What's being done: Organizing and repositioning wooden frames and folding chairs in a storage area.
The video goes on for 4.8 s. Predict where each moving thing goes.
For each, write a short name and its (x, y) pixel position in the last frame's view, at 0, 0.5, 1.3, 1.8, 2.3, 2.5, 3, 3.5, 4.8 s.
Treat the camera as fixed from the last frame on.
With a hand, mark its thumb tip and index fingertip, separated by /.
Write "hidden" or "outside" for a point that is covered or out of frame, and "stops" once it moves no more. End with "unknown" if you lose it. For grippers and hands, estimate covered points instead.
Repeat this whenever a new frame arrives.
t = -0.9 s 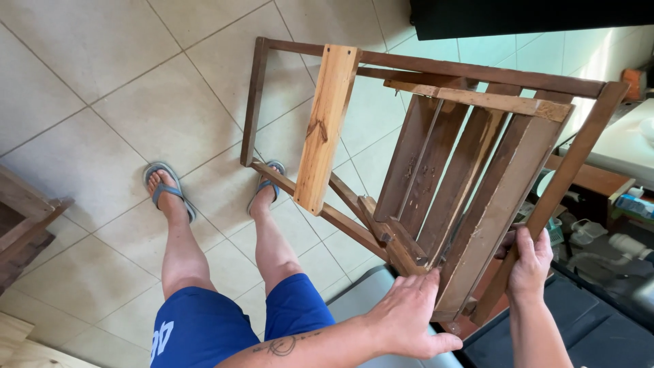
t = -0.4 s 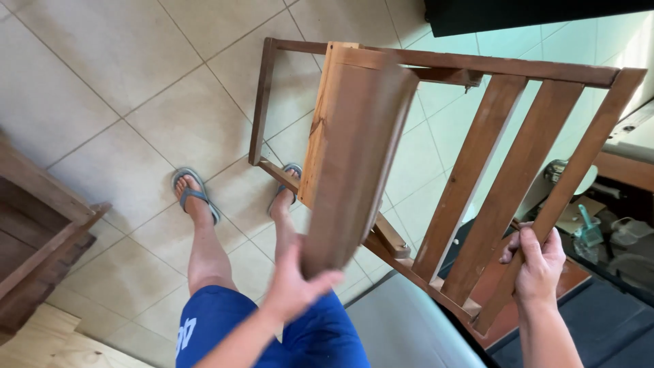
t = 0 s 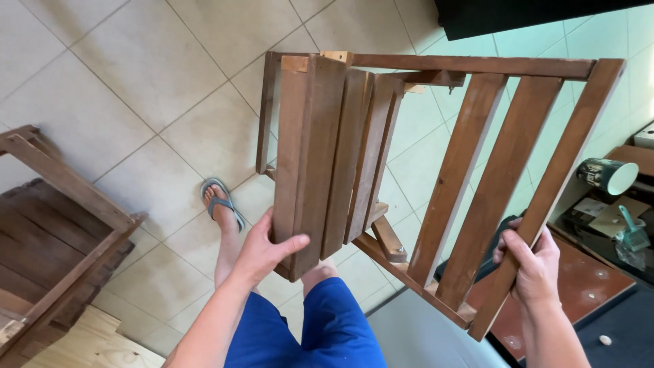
brown wooden folding chair with pale replacement slats: (388, 169) (367, 169) (335, 187) (189, 181) (72, 167) (71, 179) (140, 193) (205, 234) (171, 350)
left hand: (306, 237)/(291, 206) (250, 184)/(245, 181) (245, 249)/(248, 254) (175, 320)/(126, 256) (23, 297)/outside (41, 297)/outside outside/(63, 339) outside outside
right hand: (506, 232)/(514, 228) (492, 248)/(497, 238) (365, 317)/(392, 248) outside (271, 350)/(271, 332) (251, 353)/(254, 328) (238, 267)/(243, 219) outside (220, 300)/(202, 300)

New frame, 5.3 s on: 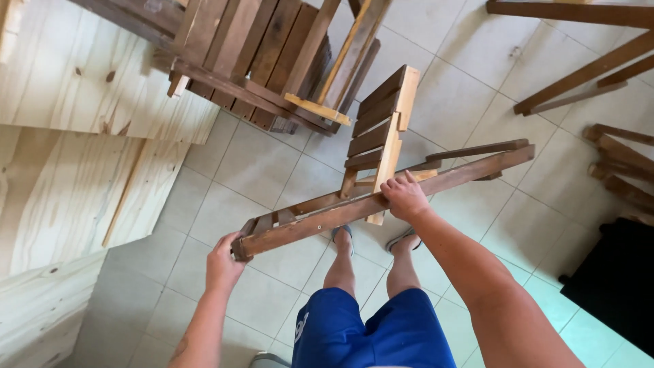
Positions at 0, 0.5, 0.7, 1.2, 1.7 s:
brown wooden folding chair with pale replacement slats: (370, 198) (353, 180) (348, 179) (350, 177) (362, 172)
left hand: (251, 259)/(241, 233) (246, 225)/(237, 208) (238, 217)/(233, 203) (245, 228)/(225, 217) (382, 248)/(422, 249)
right hand: (391, 203)/(384, 191) (370, 193)/(363, 180) (372, 199)/(362, 173) (396, 193)/(395, 167) (396, 291)/(391, 249)

